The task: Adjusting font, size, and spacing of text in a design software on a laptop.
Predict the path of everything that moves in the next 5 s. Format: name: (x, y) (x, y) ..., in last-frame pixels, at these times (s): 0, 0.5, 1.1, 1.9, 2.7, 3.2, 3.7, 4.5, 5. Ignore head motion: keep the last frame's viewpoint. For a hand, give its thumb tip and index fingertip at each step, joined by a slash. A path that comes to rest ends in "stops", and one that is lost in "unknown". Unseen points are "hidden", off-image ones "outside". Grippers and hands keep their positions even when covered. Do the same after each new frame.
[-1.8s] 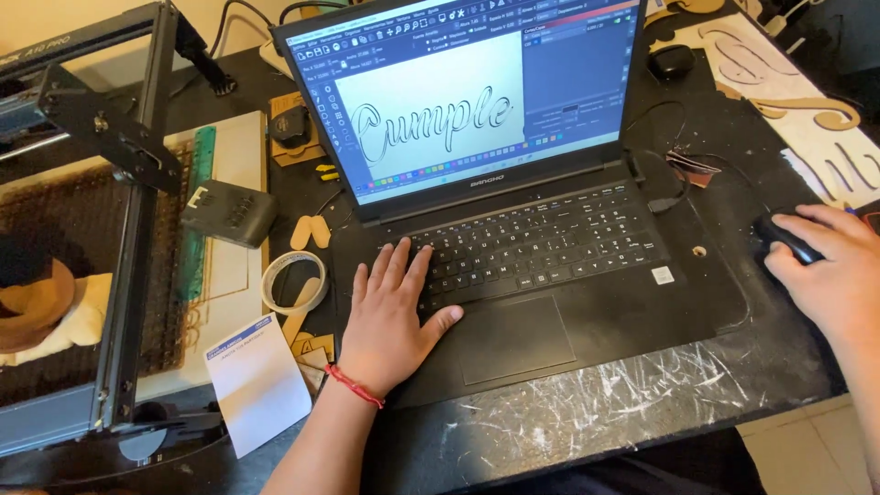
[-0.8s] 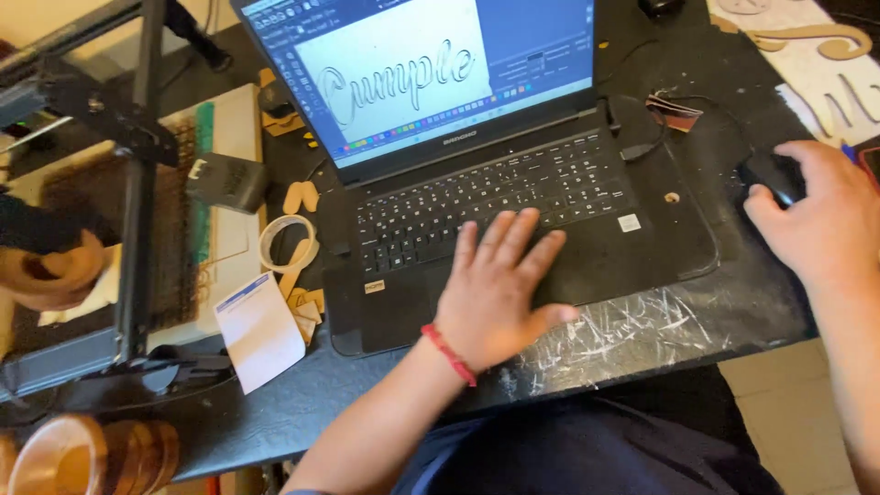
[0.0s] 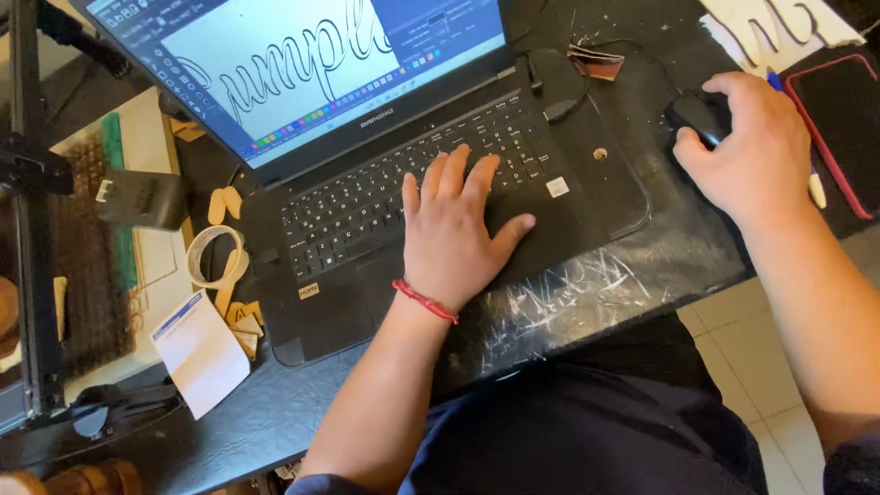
left hand: (532, 218)/(494, 160) (538, 228)/(493, 192) (532, 227)/(487, 199) (526, 224)/(487, 172) (522, 226)/(486, 177) (518, 227)/(484, 174) (516, 227)/(483, 175) (515, 230)/(487, 178) (515, 233)/(488, 183)
right hand: (692, 130)/(716, 85) (688, 132)/(703, 90) (683, 134)/(699, 92) (685, 134)/(704, 95) (686, 134)/(692, 94) unknown

